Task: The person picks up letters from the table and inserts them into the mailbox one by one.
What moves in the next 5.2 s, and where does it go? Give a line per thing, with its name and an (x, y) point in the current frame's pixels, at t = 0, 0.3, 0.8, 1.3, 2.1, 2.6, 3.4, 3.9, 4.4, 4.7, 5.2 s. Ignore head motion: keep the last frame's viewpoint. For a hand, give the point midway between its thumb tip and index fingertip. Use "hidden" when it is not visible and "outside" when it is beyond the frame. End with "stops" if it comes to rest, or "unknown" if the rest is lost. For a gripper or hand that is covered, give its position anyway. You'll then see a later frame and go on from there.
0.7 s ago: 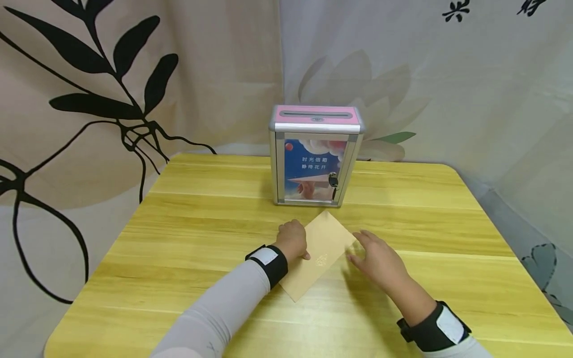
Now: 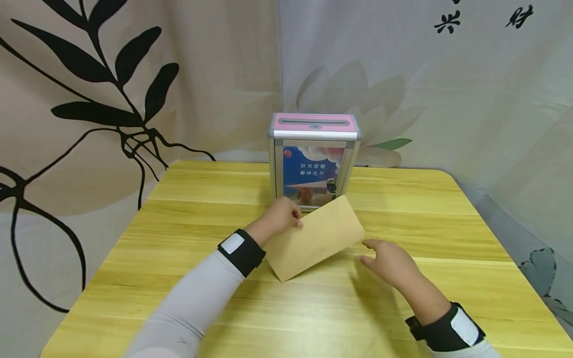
brown paper envelope: (314, 237) (326, 211) (338, 143) (330, 93) (318, 96) (318, 102) (317, 109) (316, 111) (316, 115) (315, 120) (315, 121)
left hand: (303, 225) (307, 204) (309, 149) (302, 96) (296, 105) (298, 98) (299, 115) (299, 111) (299, 108) (296, 126) (294, 129)
right hand: (362, 252) (353, 233) (349, 164) (346, 100) (335, 111) (334, 118) (342, 95) (341, 99) (341, 108) (337, 116) (336, 120)

